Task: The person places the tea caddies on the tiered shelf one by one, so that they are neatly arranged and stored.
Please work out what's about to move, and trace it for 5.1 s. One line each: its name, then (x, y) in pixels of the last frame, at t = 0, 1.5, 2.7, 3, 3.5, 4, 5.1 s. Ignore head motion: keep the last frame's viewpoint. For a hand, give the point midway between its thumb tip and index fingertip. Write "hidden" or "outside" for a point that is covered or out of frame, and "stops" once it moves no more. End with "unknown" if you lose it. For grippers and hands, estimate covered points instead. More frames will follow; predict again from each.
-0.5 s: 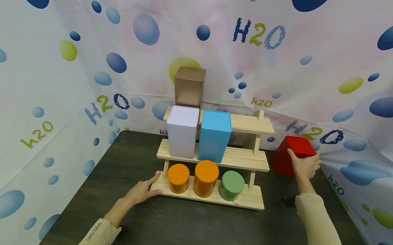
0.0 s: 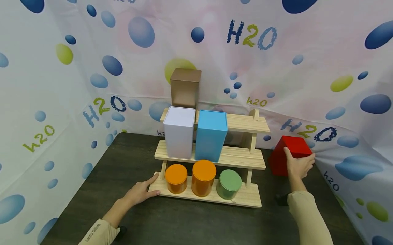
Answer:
red rectangular tea tin: (287, 156) (305, 130) (271, 111) (255, 111) (247, 106) (241, 101) (230, 99)
right hand: (303, 150) (322, 116) (293, 88) (274, 90) (262, 86) (257, 85) (241, 90)

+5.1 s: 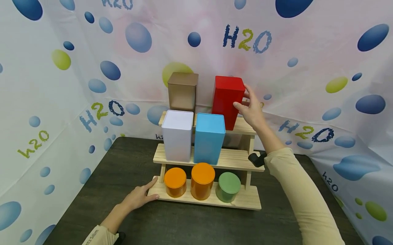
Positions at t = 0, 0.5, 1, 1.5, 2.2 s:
red rectangular tea tin: (227, 101) (219, 99) (215, 98) stops
right hand: (237, 92) (229, 91) (224, 91) (223, 91) unknown

